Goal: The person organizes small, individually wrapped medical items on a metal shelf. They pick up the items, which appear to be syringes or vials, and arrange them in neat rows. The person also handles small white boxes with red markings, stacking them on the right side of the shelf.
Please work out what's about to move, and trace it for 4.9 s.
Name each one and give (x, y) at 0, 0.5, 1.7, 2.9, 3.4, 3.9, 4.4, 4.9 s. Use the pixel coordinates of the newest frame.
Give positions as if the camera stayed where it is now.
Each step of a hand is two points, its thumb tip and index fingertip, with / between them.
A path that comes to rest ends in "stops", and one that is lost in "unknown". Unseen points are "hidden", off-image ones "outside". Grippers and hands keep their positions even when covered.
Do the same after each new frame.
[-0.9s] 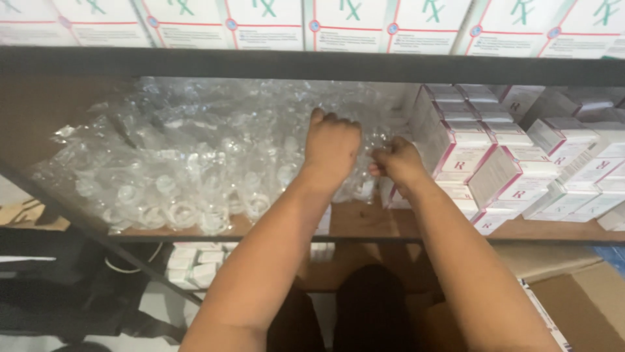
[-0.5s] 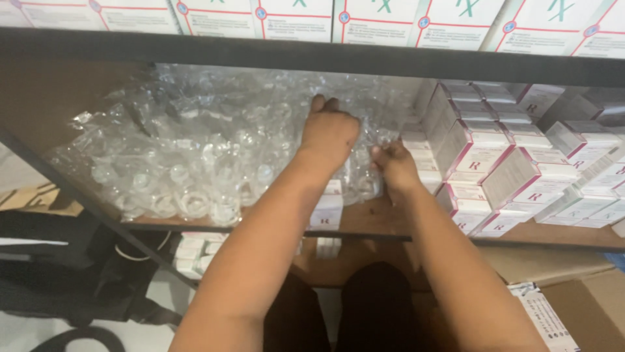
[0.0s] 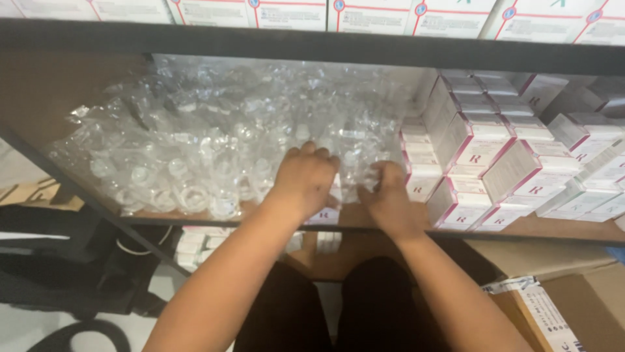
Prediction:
small white box with red markings: (329, 205) (362, 200) (414, 197) stops
clear plastic-wrapped vial: (365, 179) hidden (332, 198) (258, 200) hidden hidden hidden hidden
clear plastic-wrapped vial: hidden hidden hidden (317, 181) (315, 178) (307, 191) (292, 183) (292, 179)
clear plastic-wrapped vial: hidden hidden hidden (330, 155) (330, 155) (330, 155) (330, 155) (343, 163)
left hand: (335, 202)/(331, 169) (353, 190)/(362, 181) (332, 161)/(353, 153) (254, 215)/(244, 218) (314, 187)/(313, 164) (287, 158)/(286, 157) (294, 192)/(290, 171) (298, 189)/(291, 169)
right hand: (361, 186)/(379, 161) (360, 215)/(375, 154) (323, 215)/(333, 183) (272, 209)/(268, 179) (318, 171)/(343, 151) (291, 208)/(304, 186) (341, 191)/(351, 171) (335, 186)/(367, 154)

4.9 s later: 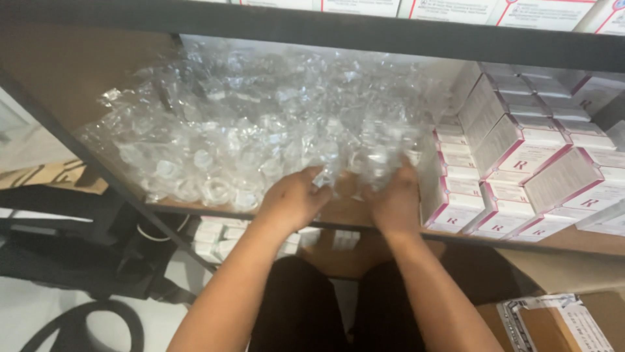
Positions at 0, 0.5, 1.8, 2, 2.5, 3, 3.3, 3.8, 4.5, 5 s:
clear plastic-wrapped vial: (379, 164) (352, 162) hidden hidden hidden hidden hidden hidden hidden hidden
clear plastic-wrapped vial: (411, 156) (411, 156) (411, 156) (411, 156) (405, 142) (398, 170) (361, 190) (355, 177) (348, 186) (348, 186)
left hand: (330, 190)/(322, 168) (361, 175)/(350, 150) (367, 184)/(367, 183) (360, 179)/(345, 184) (362, 178)/(346, 182) (353, 176)/(353, 181) (331, 177)/(330, 168) (368, 206)/(369, 193) (381, 232)/(382, 224) (401, 220)/(403, 214)
right hand: (364, 186)/(401, 155) (366, 176)/(369, 155) (345, 195)/(348, 180) (378, 187)/(382, 168) (391, 148)/(413, 142) (381, 191)/(400, 180) (356, 213)/(359, 198) (357, 216)/(355, 194) (387, 157)/(409, 137) (400, 133)/(410, 124)

